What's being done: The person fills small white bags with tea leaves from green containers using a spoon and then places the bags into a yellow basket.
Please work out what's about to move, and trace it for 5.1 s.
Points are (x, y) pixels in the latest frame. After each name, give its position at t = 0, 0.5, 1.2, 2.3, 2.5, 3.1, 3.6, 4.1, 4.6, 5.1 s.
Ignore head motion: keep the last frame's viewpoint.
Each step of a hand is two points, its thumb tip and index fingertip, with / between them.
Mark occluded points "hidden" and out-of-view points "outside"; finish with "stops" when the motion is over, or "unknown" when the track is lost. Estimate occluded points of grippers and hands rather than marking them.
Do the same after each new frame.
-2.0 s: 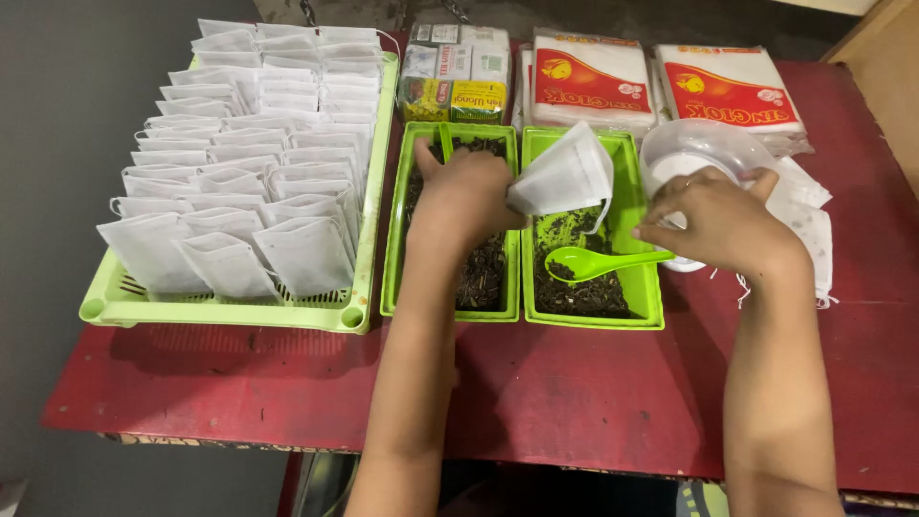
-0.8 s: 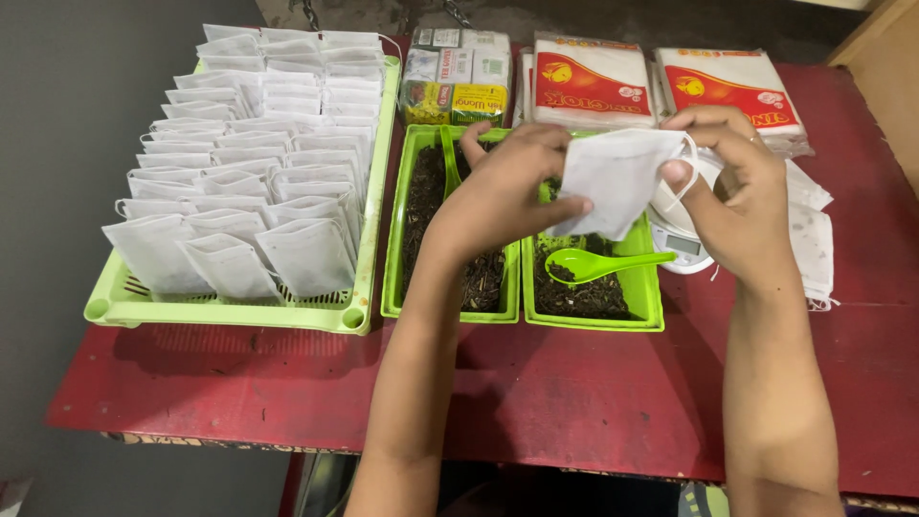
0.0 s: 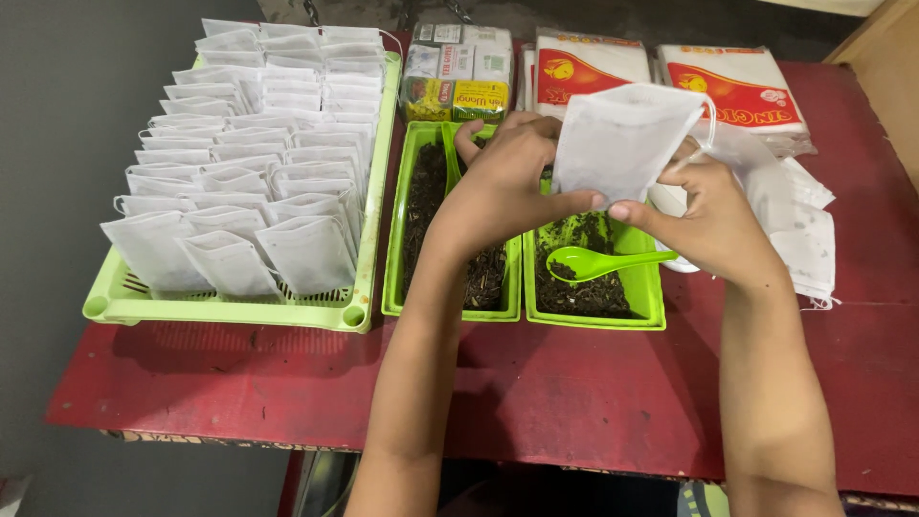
white drawstring tea bag: (623, 144) (634, 126) (636, 155) (627, 154) (621, 141) (611, 145) (622, 143) (701, 119) (773, 115) (739, 145)
left hand: (600, 205)/(588, 173) (593, 202)/(561, 200) (603, 208)/(571, 196) (586, 159)/(574, 152) (577, 148)/(568, 157) (568, 153)/(558, 165) (572, 149)/(569, 159) (650, 123)/(639, 138) (714, 112)/(721, 119) (693, 137)/(693, 135)
right hand: (611, 204)/(612, 195) (625, 183)/(614, 167) (626, 186)/(622, 179) (647, 163)/(656, 182) (637, 170)/(658, 167) (640, 161)/(649, 156) (651, 156)/(662, 152) (726, 137)/(733, 130) (788, 137)/(800, 153) (766, 160)/(770, 158)

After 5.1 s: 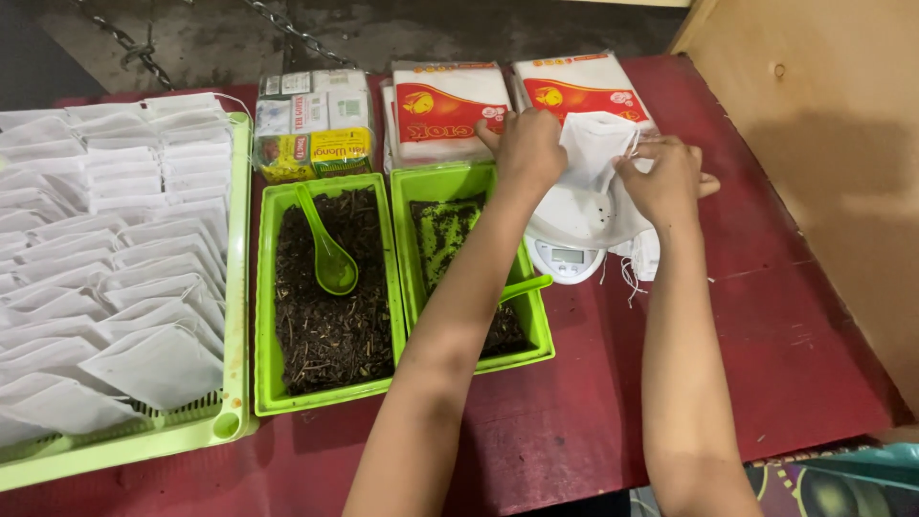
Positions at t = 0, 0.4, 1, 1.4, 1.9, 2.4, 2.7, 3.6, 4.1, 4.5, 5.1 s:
white drawstring tea bag: (595, 151) (588, 147) (590, 146) (591, 145) (591, 146) (596, 151) (606, 150) (339, 69) (192, 103) (185, 127) (188, 124)
left hand: (553, 150)/(554, 147) (549, 148)/(548, 133) (540, 145)/(550, 139) (540, 144)/(553, 136) (572, 149)/(558, 124) (574, 146)/(571, 128) (572, 146)/(572, 141) (288, 66)/(286, 65) (143, 110)/(154, 108) (126, 135)/(141, 124) (154, 149)/(175, 140)
right hand: (620, 162)/(623, 159) (624, 163)/(625, 157) (650, 152)/(647, 149) (642, 154)/(641, 148) (620, 158)/(629, 138) (626, 161)/(629, 149) (627, 156)/(637, 158) (372, 64)/(379, 61) (231, 97)/(230, 91) (220, 118)/(228, 126) (235, 120)/(225, 127)

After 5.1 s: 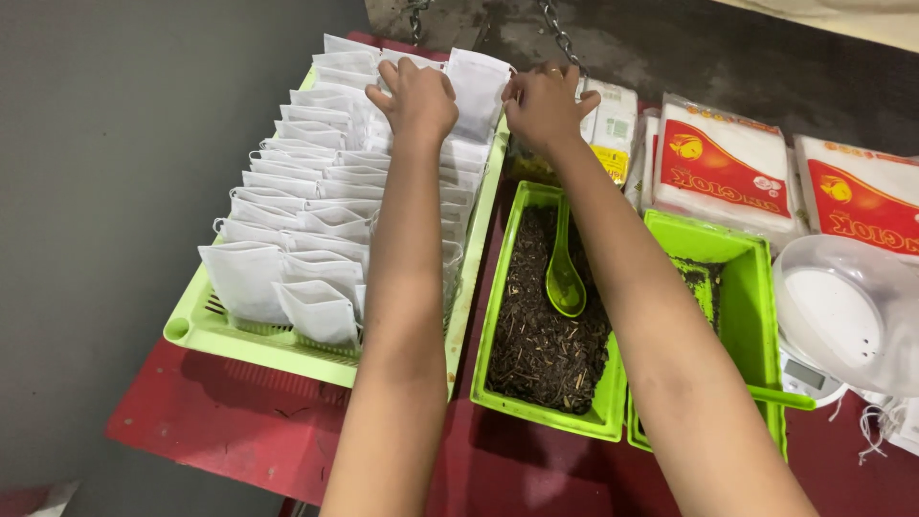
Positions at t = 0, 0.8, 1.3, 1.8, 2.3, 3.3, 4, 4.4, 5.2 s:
white drawstring tea bag: hidden hidden hidden hidden outside outside (779, 224) (751, 288) (732, 333)
left hand: (434, 105)/(452, 102) (529, 107)/(533, 108) (722, 163)/(741, 178) outside outside outside (775, 308)/(766, 228) (704, 276)/(709, 276) (699, 297)/(710, 294)
right hand: (519, 104)/(504, 106) (582, 124)/(571, 123) (797, 172)/(792, 164) outside outside outside (798, 212)/(785, 247) (796, 270)/(784, 310) (759, 318)/(771, 319)

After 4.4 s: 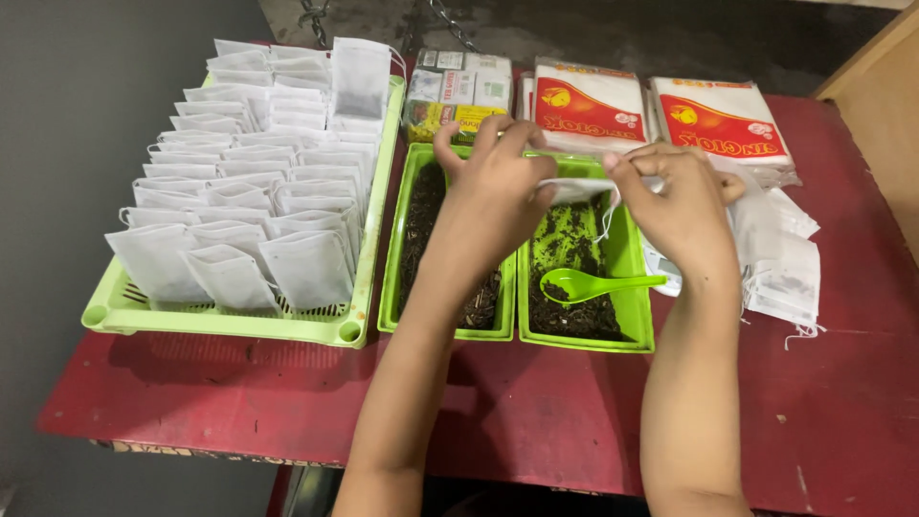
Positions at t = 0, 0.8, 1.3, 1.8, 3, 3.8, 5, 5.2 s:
white drawstring tea bag: (580, 190) (564, 226) (578, 236) (570, 226) (564, 215) (557, 216) (568, 214) (573, 201)
left hand: (547, 189)/(549, 187) (536, 202)/(540, 195) (562, 227)/(565, 207) (563, 209)/(541, 196) (543, 189)/(543, 198) (534, 196)/(543, 195) (569, 205)/(566, 197) (596, 244)/(586, 179)
right hand: (603, 165)/(607, 202) (581, 209)/(589, 206) (573, 213)/(594, 213) (564, 204)/(589, 211) (587, 194)/(590, 191) (572, 210)/(583, 198) (575, 203)/(581, 199) (595, 192)/(601, 183)

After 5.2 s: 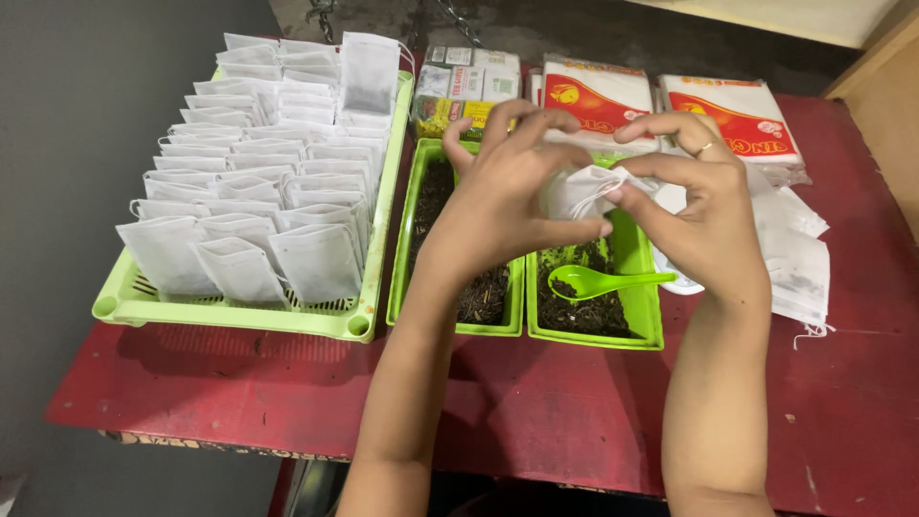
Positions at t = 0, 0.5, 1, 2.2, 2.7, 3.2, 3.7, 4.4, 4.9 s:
white drawstring tea bag: (584, 194) (593, 198) (586, 192) (555, 189) (560, 190) (557, 193) (540, 207) (576, 210) (560, 197)
green plastic spoon: (593, 283) (593, 283) (593, 283) (601, 254) (576, 261) (595, 265) (638, 227) (642, 190) (650, 154)
left hand: (607, 236)/(597, 171) (547, 259)/(550, 204) (542, 231)/(539, 209) (503, 209)/(504, 204) (508, 214)/(505, 205) (517, 211)/(499, 222) (485, 215)/(478, 232) (555, 252)/(519, 239) (538, 235)/(515, 218)
right hand: (607, 185)/(613, 176) (635, 177)/(641, 158) (631, 200)/(621, 170) (619, 237)/(633, 229) (594, 245)/(605, 240) (618, 239)/(630, 243) (701, 192)/(697, 186) (702, 181)/(701, 179) (742, 186)/(739, 161)

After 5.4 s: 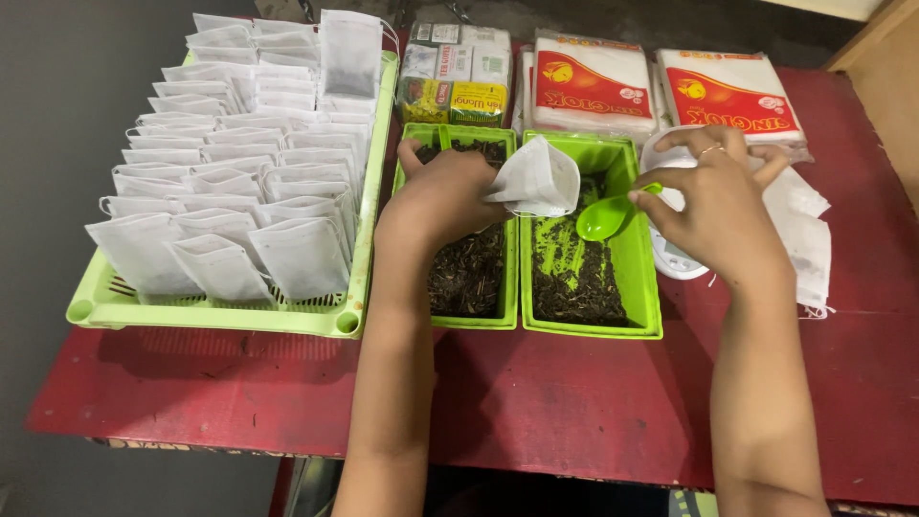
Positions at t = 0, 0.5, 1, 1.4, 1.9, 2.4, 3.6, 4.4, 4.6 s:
white drawstring tea bag: (537, 181) (538, 184) (538, 187) (538, 187) (540, 191) (567, 200) (542, 182) (570, 189) (585, 182)
green plastic spoon: (612, 213) (611, 261) (604, 251) (615, 238) (631, 216) (647, 174) (585, 233) (576, 260) (576, 260)
left hand: (508, 212)/(480, 215) (503, 215)/(479, 212) (500, 217)/(478, 219) (501, 215)/(480, 213) (504, 218)/(481, 217) (534, 232)/(508, 235) (514, 218)/(491, 213) (539, 222)/(515, 219) (567, 234)/(538, 219)
right hand: (634, 197)/(635, 197) (626, 240)/(629, 235) (629, 216)/(633, 210) (644, 206)/(649, 208) (684, 176)/(684, 167) (732, 144)/(740, 160) (622, 203)/(629, 201) (580, 237)/(595, 231) (594, 198)/(604, 196)

